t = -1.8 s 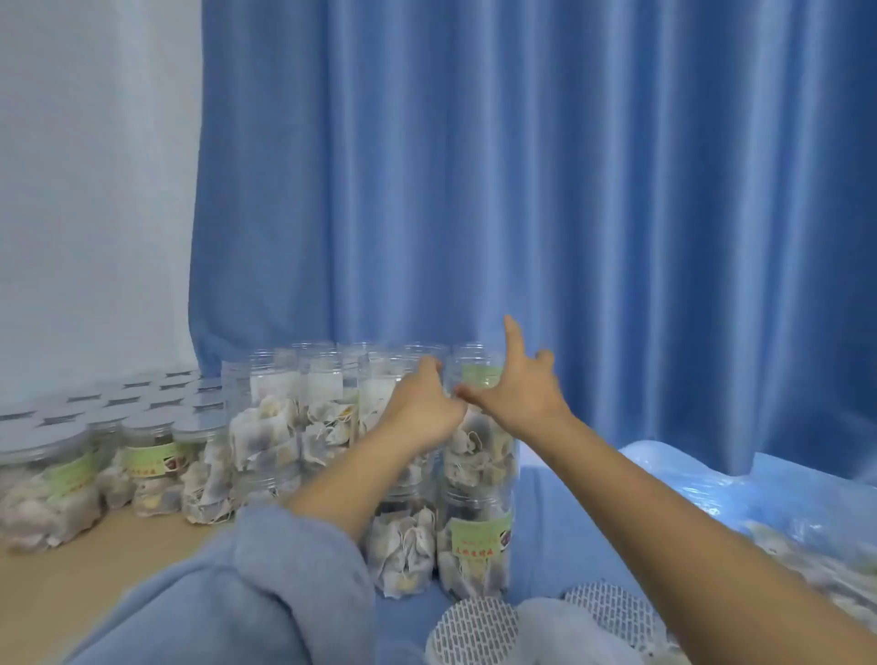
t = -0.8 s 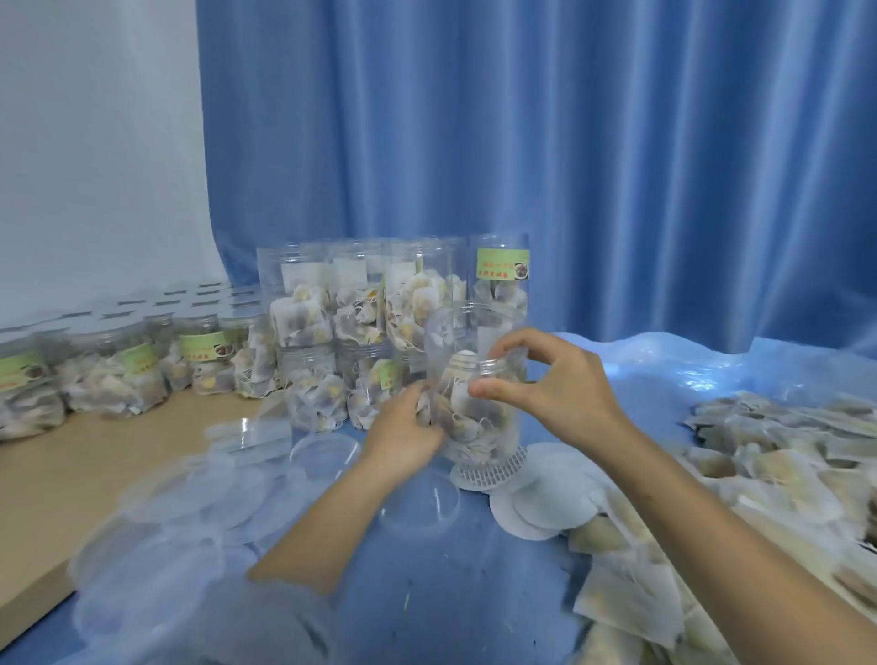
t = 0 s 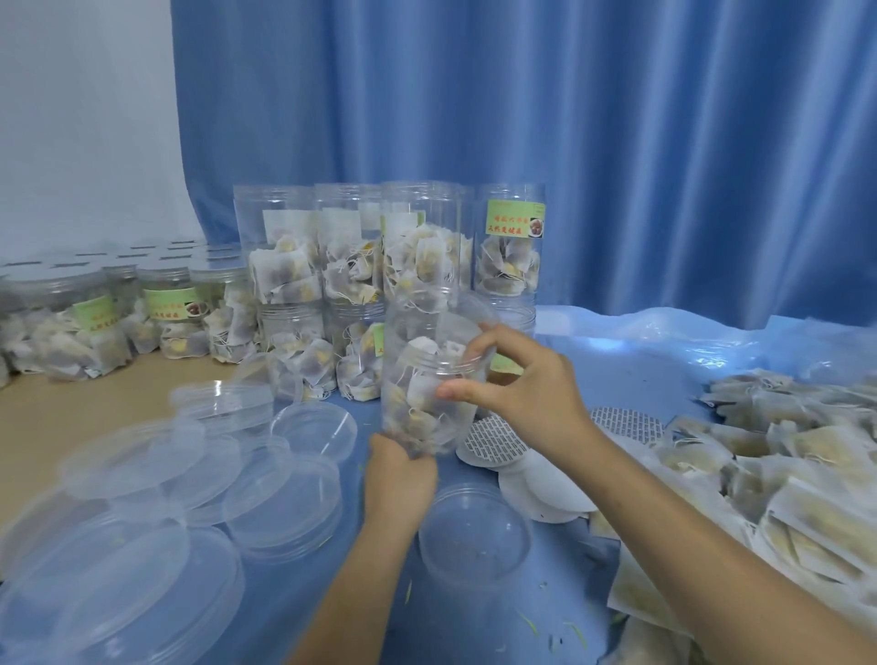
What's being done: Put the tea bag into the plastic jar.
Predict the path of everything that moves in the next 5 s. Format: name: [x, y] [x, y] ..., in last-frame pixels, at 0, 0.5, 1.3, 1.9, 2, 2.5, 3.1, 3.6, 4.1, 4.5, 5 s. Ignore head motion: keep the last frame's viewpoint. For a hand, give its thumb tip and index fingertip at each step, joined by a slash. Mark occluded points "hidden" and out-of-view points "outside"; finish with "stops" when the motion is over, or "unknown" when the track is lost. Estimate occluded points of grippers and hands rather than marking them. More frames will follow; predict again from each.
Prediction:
clear plastic jar of tea bags: [432, 370] [421, 394] [432, 412] stops
clear plastic lid: [474, 536] [474, 536] [474, 536] [474, 536] [474, 536] [493, 545] [515, 470] [521, 452] [535, 414] [532, 388] [547, 382]
round printed seal liner: [492, 440] [492, 440] [492, 440] [492, 440] [492, 440] [500, 438] [520, 379] [525, 432] [523, 409] [514, 379] [537, 374]
left hand: [418, 458]/[404, 445] [454, 436]/[389, 442] [564, 456]/[569, 417] [408, 393]/[403, 374] [430, 403]/[431, 398] [485, 464]/[485, 456] [481, 446]/[491, 446] [486, 434]/[491, 425] [490, 401]/[497, 401] [517, 368]/[496, 391] [526, 369]/[532, 375]
right hand: [434, 392]/[466, 370] [484, 419]/[482, 361] [587, 450]/[578, 414] [458, 334]/[445, 345] [501, 356]/[492, 347] [513, 449]/[517, 410] [549, 369]/[541, 367] [562, 425]/[525, 431] [524, 428]/[520, 408] [538, 356]/[540, 331] [558, 324]/[516, 340]

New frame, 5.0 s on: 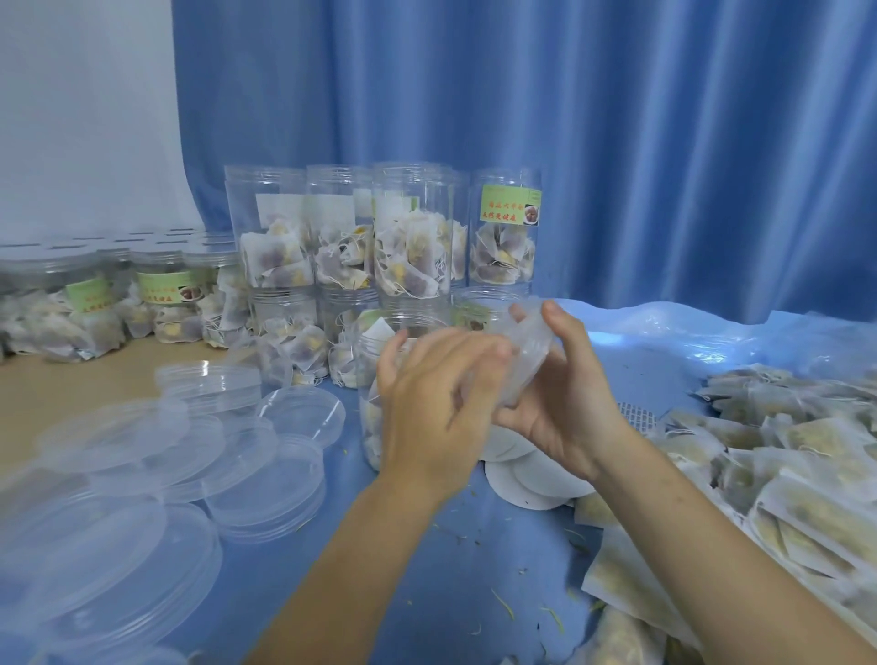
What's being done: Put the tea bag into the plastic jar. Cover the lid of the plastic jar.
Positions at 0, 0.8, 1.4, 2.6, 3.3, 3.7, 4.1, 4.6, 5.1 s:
clear plastic jar of tea bags: [380, 377] [415, 376] [445, 398] [455, 330] [49, 293] [98, 333] [108, 299] [116, 311] [116, 311]
clear plastic lid: [518, 354] [513, 354] [499, 391] [459, 275] [16, 207] [79, 276] [95, 257] [102, 261] [102, 261]
round printed seal liner: [518, 354] [514, 354] [502, 391] [460, 271] [18, 203] [80, 273] [95, 254] [101, 258] [101, 258]
left hand: [502, 344]/[512, 355] [427, 431]/[383, 339] [459, 454]/[427, 346] [495, 391]/[431, 304] [56, 313]/[17, 287] [108, 348]/[74, 335] [121, 337]/[112, 321] [279, 275]/[274, 267] [444, 271]/[399, 272]
right hand: [541, 303]/[497, 319] [504, 354]/[516, 296] [500, 457]/[467, 337] [435, 358]/[464, 304] outside/[57, 243] [17, 320]/[70, 307] [120, 333]/[127, 313] [274, 255]/[257, 252] [443, 248]/[455, 197]

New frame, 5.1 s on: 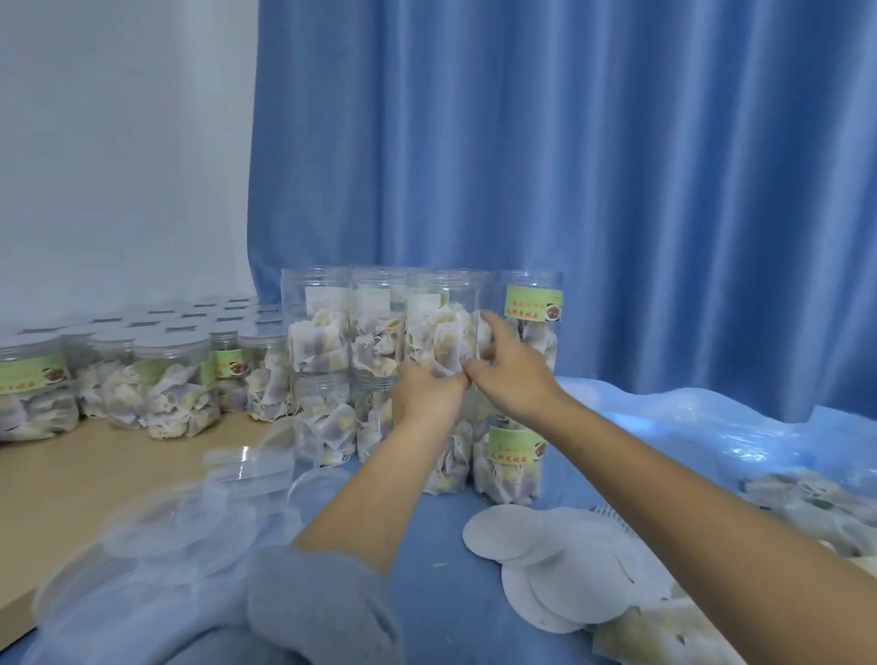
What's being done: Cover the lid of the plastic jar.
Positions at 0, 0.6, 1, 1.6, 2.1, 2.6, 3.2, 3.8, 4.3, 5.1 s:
clear plastic jar of tea bags: [443, 324] [445, 316] [440, 412] [426, 526] [438, 555] stops
clear plastic lid: [322, 491] [322, 491] [322, 491] [322, 491] [322, 491] [322, 491] [322, 491] [322, 491] [328, 505] [412, 490]
round printed seal liner: [503, 532] [503, 532] [503, 532] [503, 532] [503, 532] [503, 532] [509, 521] [515, 567] [439, 504] [415, 497]
white tea bag: hidden hidden hidden hidden [584, 646] [502, 520] [433, 485] [433, 485] hidden hidden
left hand: [466, 376]/[425, 370] [460, 329]/[408, 296] [470, 420]/[409, 377] [446, 550]/[421, 544] [547, 642]/[566, 642] [456, 539]/[457, 536] [432, 566]/[410, 507] [379, 554]/[379, 503] [363, 560]/[369, 531] [353, 497]/[379, 492]
right hand: [465, 356]/[478, 307] [446, 316]/[465, 274] [442, 407]/[465, 348] [434, 515]/[446, 442] [550, 632]/[572, 615] [513, 488]/[517, 489] [490, 527]/[498, 505] [500, 544]/[530, 564] [481, 503]/[466, 493] [417, 541]/[428, 457]

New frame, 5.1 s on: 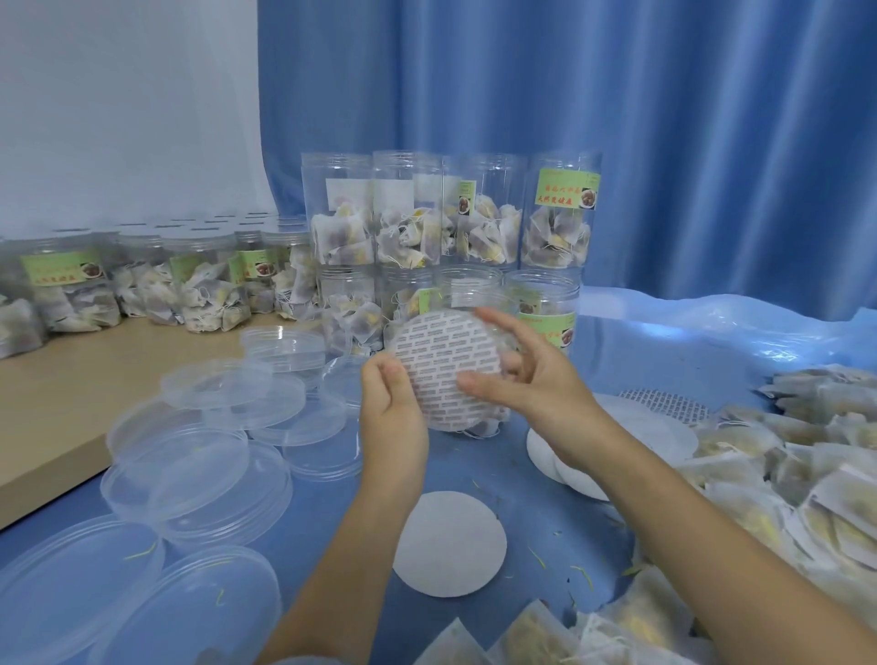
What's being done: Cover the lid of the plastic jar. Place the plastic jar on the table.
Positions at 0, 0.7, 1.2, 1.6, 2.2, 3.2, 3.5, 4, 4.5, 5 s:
clear plastic jar of tea bags: [473, 370] [481, 360] [480, 343] [496, 359] [502, 377] [483, 368] [485, 372] [483, 369] [475, 350] [459, 351]
clear plastic lid: [441, 367] [552, 340] [552, 332] [548, 356] [554, 376] [527, 360] [538, 369] [527, 364] [481, 309] [463, 313]
round printed seal liner: [445, 369] [552, 340] [552, 333] [552, 356] [556, 376] [529, 360] [540, 369] [530, 364] [480, 307] [503, 315]
left hand: [388, 356]/[413, 353] [515, 371]/[418, 306] [490, 398]/[452, 313] [485, 408]/[466, 326] [498, 428]/[479, 332] [490, 416]/[459, 330] [489, 417]/[466, 332] [488, 398]/[464, 331] [532, 405]/[438, 321] [517, 388]/[423, 331]
right hand: [452, 387]/[461, 318] [568, 293]/[540, 310] [534, 359]/[562, 281] [540, 408]/[534, 304] [542, 339]/[547, 331] [506, 410]/[502, 305] [533, 437]/[495, 350] [500, 407]/[507, 312] [444, 292]/[432, 277] [415, 289]/[424, 300]

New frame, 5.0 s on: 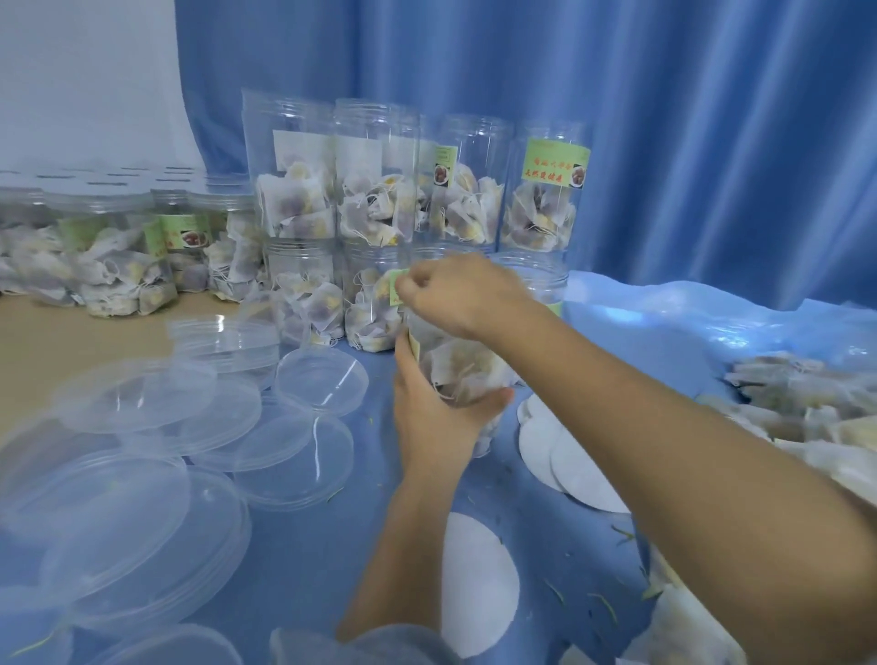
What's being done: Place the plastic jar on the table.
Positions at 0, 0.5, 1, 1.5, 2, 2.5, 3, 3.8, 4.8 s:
clear plastic jar of tea bags: [459, 352] [492, 342] [509, 356] [485, 290] [80, 236] [33, 279] [171, 253] [178, 262] [178, 262]
clear plastic jar with green label: [532, 285] [532, 285] [532, 285] [532, 285] [532, 285] [532, 285] [532, 285] [535, 317] [485, 381]
clear plastic lid: [101, 203] [101, 203] [101, 203] [438, 212] [83, 198] stops
clear plastic lid: [459, 304] [548, 328] [527, 310] [483, 200] [50, 90] [1, 192] [157, 199] [166, 205] [166, 205]
round printed seal liner: [518, 312] [551, 327] [527, 308] [484, 192] [46, 77] outside [156, 194] [166, 199] [166, 199]
left hand: [515, 389]/[403, 322] [493, 389]/[455, 302] [561, 408]/[477, 314] [524, 315]/[418, 266] [140, 260]/[15, 190] [69, 302]/[21, 260] [179, 281]/[168, 265] [500, 294]/[499, 271] [508, 369]/[441, 322]
right hand: [398, 273]/[403, 285] [519, 335]/[498, 273] [496, 318]/[503, 269] [466, 258]/[502, 224] outside/[103, 183] outside/[58, 237] [189, 273]/[207, 257] [512, 299]/[514, 241] [495, 349]/[511, 302]

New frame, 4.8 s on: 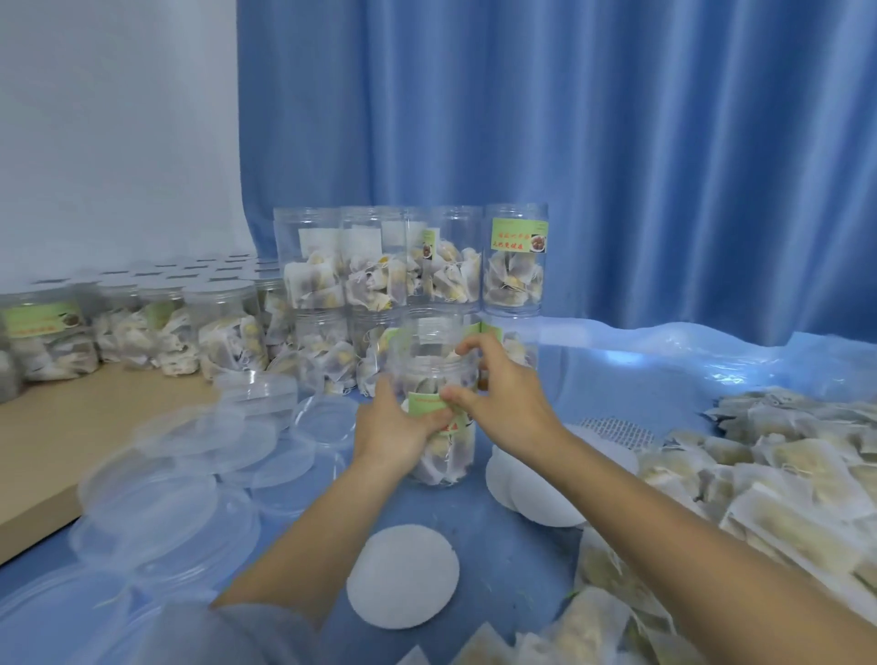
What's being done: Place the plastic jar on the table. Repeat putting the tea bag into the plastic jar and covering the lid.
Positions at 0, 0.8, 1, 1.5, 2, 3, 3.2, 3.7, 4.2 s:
clear plastic lid: [329, 420] [329, 420] [329, 420] [329, 420] [329, 420] [334, 418] [334, 420] [337, 372] [397, 336]
round white seal liner: [403, 576] [403, 576] [403, 576] [403, 576] [407, 574] [432, 446] [433, 458] [432, 446] [443, 358]
white tea bag: hidden [587, 632] [569, 616] [437, 326] hidden hidden hidden hidden hidden
left hand: [456, 405]/[409, 370] [562, 534]/[574, 533] [526, 503]/[541, 501] [411, 464]/[403, 461] [365, 468]/[365, 450] [338, 450]/[349, 445] [355, 439]/[346, 401] [333, 394]/[328, 370] [340, 360]/[362, 332]
right hand: [439, 389]/[452, 352] [606, 650]/[539, 597] [576, 611]/[526, 583] [444, 330]/[439, 323] [387, 543]/[418, 510] [435, 442]/[424, 425] [434, 454]/[424, 440] [436, 440]/[431, 449] [471, 359]/[460, 343]

